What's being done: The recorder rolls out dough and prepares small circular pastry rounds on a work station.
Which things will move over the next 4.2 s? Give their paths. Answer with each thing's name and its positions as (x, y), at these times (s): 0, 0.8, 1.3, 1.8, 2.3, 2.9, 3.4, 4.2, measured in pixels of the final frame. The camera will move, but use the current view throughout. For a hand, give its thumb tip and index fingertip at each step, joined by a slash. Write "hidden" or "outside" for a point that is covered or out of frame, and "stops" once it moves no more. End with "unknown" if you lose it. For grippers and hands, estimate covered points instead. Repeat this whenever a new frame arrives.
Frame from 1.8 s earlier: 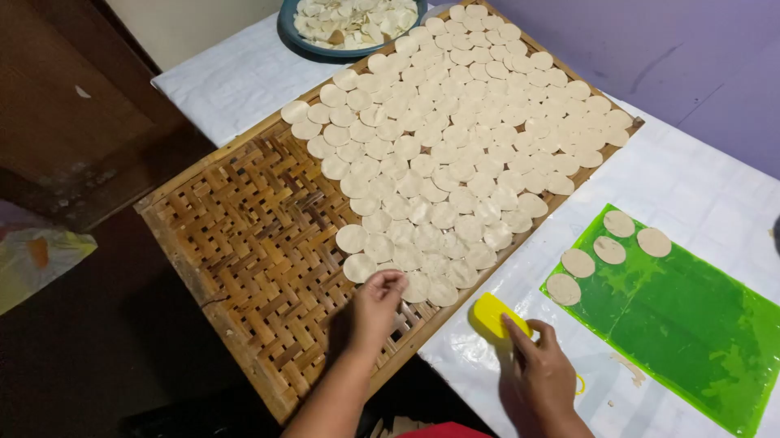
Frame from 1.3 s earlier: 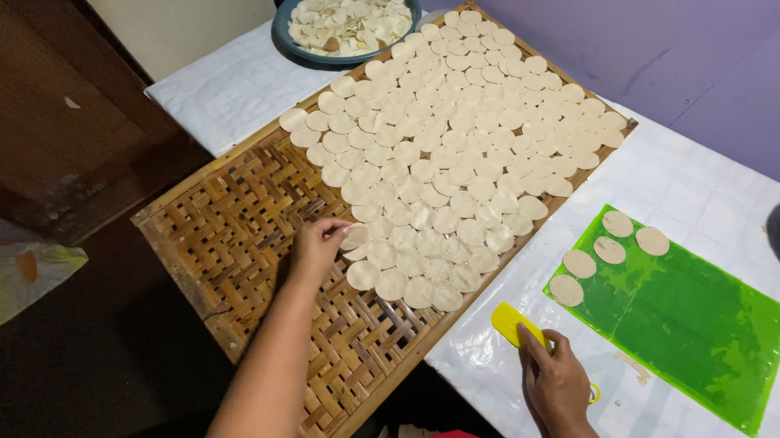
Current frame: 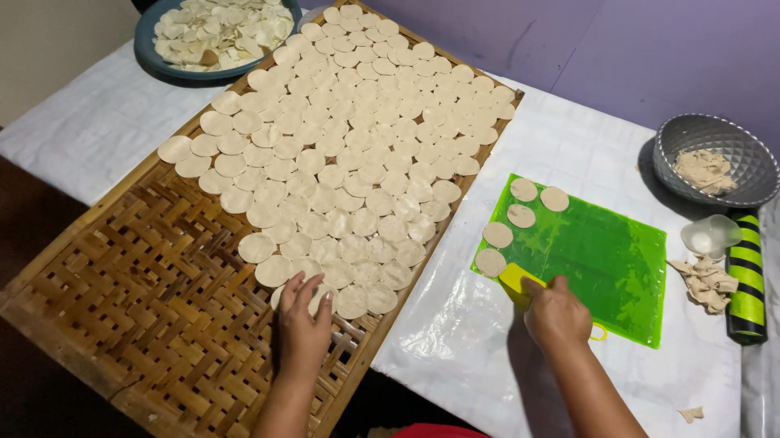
yellow spatula: (522, 285) (447, 336) (453, 332) (524, 272) (522, 250) (451, 315) (460, 316) (541, 269)
small dough round: (490, 262) (411, 325) (352, 327) hidden hidden (329, 325) stops
small dough round: (497, 235) (497, 235) (497, 235) (497, 235) (501, 230) (417, 310) (351, 327) hidden
left hand: (330, 295)/(322, 277) (402, 314)/(407, 315) (340, 322)/(339, 316) (324, 321)/(310, 305) (350, 316)/(344, 297) (385, 309)/(405, 315) (350, 324)/(347, 319) (378, 327)/(369, 300)
right hand: (537, 299)/(523, 283) (470, 355)/(442, 334) (463, 352)/(453, 333) (535, 291)/(527, 273) (533, 260)/(522, 253) (476, 330)/(450, 313) (479, 337)/(463, 315) (553, 288)/(548, 269)

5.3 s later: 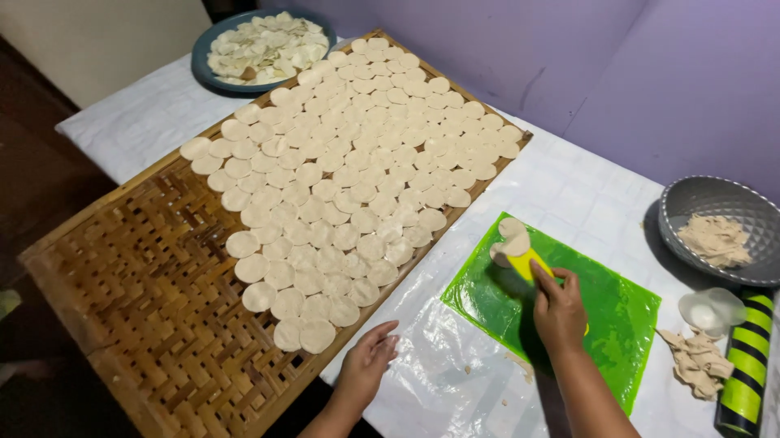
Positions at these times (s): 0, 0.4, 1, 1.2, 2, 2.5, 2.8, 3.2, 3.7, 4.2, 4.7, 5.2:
yellow spatula: (529, 265) (432, 344) (381, 316) (368, 302) (379, 307) (432, 283) (511, 281) (512, 272) (502, 245) (390, 278) (392, 272) (419, 269)
small dough round: (516, 243) (403, 328) (356, 302) (340, 290) (252, 235) (229, 217) stops
small dough round: (500, 254) (500, 254) (500, 254) (500, 254) (500, 254) (500, 254) (500, 254) (500, 254) (488, 235) (367, 281) (245, 258) (222, 261)
left hand: (392, 341)/(396, 326) (397, 326)/(400, 325) (313, 281)/(314, 282) (317, 278)/(330, 288) (237, 224)/(239, 222) (218, 205)/(207, 193) (260, 216)/(251, 202) (326, 253)/(323, 235) (374, 277)/(382, 269) (364, 274)/(364, 278) (235, 256)/(233, 256) (208, 259)/(202, 254)
right hand: (541, 288)/(533, 264) (453, 365)/(427, 338) (401, 339)/(380, 312) (390, 320)/(366, 297) (401, 325)/(380, 301) (443, 312)/(431, 287) (517, 295)/(513, 282) (522, 288)/(512, 274) (515, 275)/(508, 248) (405, 297)/(386, 276) (408, 291)/(392, 273) (435, 292)/(423, 270)

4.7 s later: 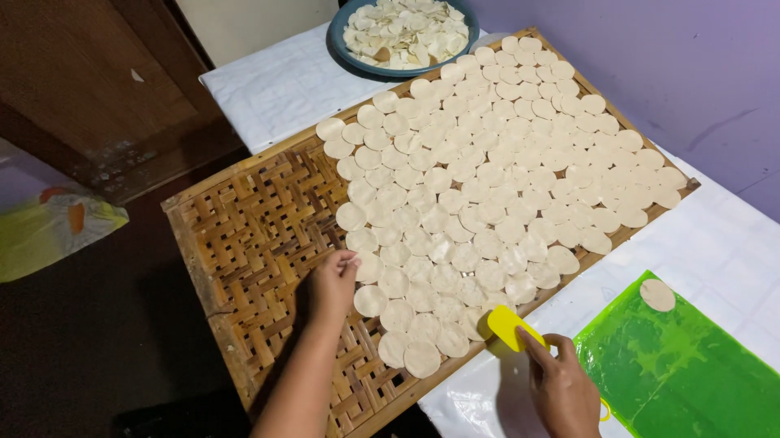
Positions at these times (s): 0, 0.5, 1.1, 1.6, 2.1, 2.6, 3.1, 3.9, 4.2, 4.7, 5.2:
yellow spatula: (514, 330) (543, 333) (675, 337) (680, 318) (521, 339) (501, 331) (524, 341) outside outside outside outside
lump of dough scraps: outside outside outside outside outside outside outside outside outside outside (774, 409)
small dough round: (364, 266) (338, 260) (342, 260) (342, 260) (342, 260) (342, 260) (342, 260) (342, 260) (342, 260) (342, 260) hidden
small dough round: (657, 294) (657, 294) (657, 294) (664, 293) (488, 321) (380, 261) (345, 238) (336, 237) (336, 237) (336, 237) hidden
left hand: (359, 263)/(355, 261) (329, 256)/(323, 248) (359, 260)/(336, 232) (423, 278)/(410, 253) (464, 301)/(476, 315) (384, 262)/(384, 260) (335, 227)/(333, 226) (569, 377)/(575, 349) (598, 401)/(592, 357) (602, 403)/(594, 356) (594, 390)/(599, 355)
right hand: (532, 359)/(518, 333) (559, 368)/(550, 338) (687, 365)/(674, 347) (680, 349)/(680, 326) (535, 363)/(513, 332) (522, 356)/(505, 328) (540, 369)/(528, 343) outside outside outside outside

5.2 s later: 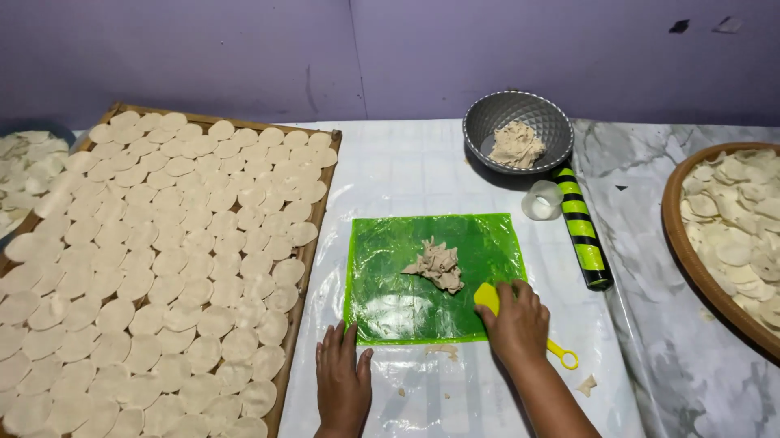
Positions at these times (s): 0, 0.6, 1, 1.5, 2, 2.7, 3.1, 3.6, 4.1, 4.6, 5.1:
yellow spatula: (490, 302) (540, 306) stops
green and black striped rolling pin: (580, 226) (581, 223) (584, 224) (440, 261) (438, 276) (443, 266) (442, 260) (439, 284) (434, 283) (487, 235) (444, 301)
left hand: (369, 351)/(352, 324) (365, 305)/(346, 293) (361, 286)/(350, 278) (399, 218)/(390, 202) (399, 251)/(389, 229) (405, 229)/(395, 213) (407, 222)/(387, 197) (405, 280)/(398, 257) (424, 310)/(410, 276) (442, 282)/(436, 261) (410, 285)/(406, 261)
right hand: (480, 304)/(494, 279) (572, 271)/(604, 255) (572, 251)/(597, 250) (482, 276)/(475, 243) (469, 247)/(484, 225) (465, 232)/(469, 211) (465, 216)/(470, 200) (464, 279)/(482, 248) (470, 306)/(476, 277) (509, 275)/(527, 257) (470, 313)/(472, 268)

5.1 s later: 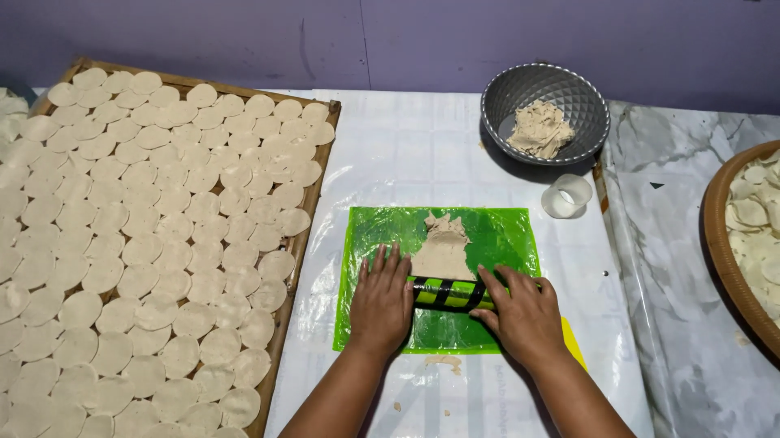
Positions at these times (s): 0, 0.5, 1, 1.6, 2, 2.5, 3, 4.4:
green and black striped rolling pin: (446, 293) (449, 269) (452, 274) (442, 302) (443, 280) (446, 289) (445, 300) (446, 340)
left hand: (411, 281)/(406, 253) (408, 238)/(400, 217) (410, 248)/(393, 212) (399, 289)/(392, 258) (400, 257)/(395, 236) (400, 240)/(376, 217) (397, 272)/(389, 240) (402, 318)/(393, 283)
right hand: (475, 313)/(480, 264) (475, 244)/(485, 220) (481, 246)/(493, 224) (481, 299)/(496, 265) (479, 259)/(491, 237) (484, 243)/(497, 218) (479, 266)/(483, 240) (484, 319)/(495, 283)

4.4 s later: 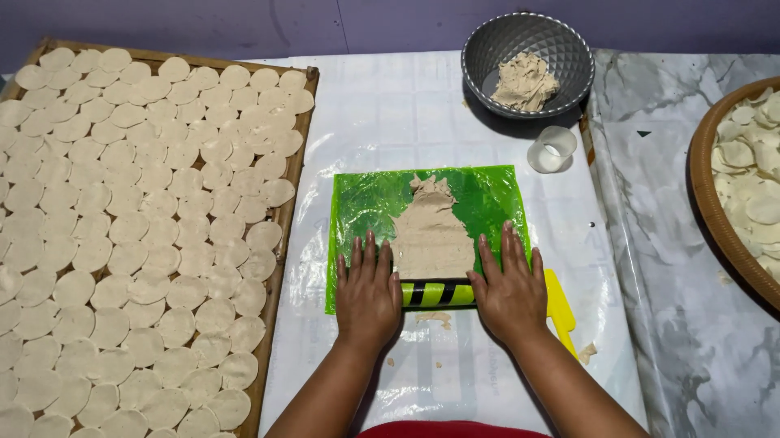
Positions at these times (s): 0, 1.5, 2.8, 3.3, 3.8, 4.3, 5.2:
green and black striped rolling pin: (436, 293) (427, 218) (423, 224) (421, 206) (421, 200) (426, 247) (425, 230)
left hand: (392, 275)/(382, 242) (386, 177)/(365, 145) (399, 239)/(396, 206) (392, 182)/(386, 169) (385, 183)/(376, 157) (370, 264)/(381, 228) (385, 202)/(378, 181)
right hand: (472, 271)/(482, 236) (451, 175)/(464, 146) (449, 214)/(465, 202) (438, 170)/(442, 146) (440, 164)/(464, 137) (451, 259)/(477, 216) (453, 197)/(460, 168)

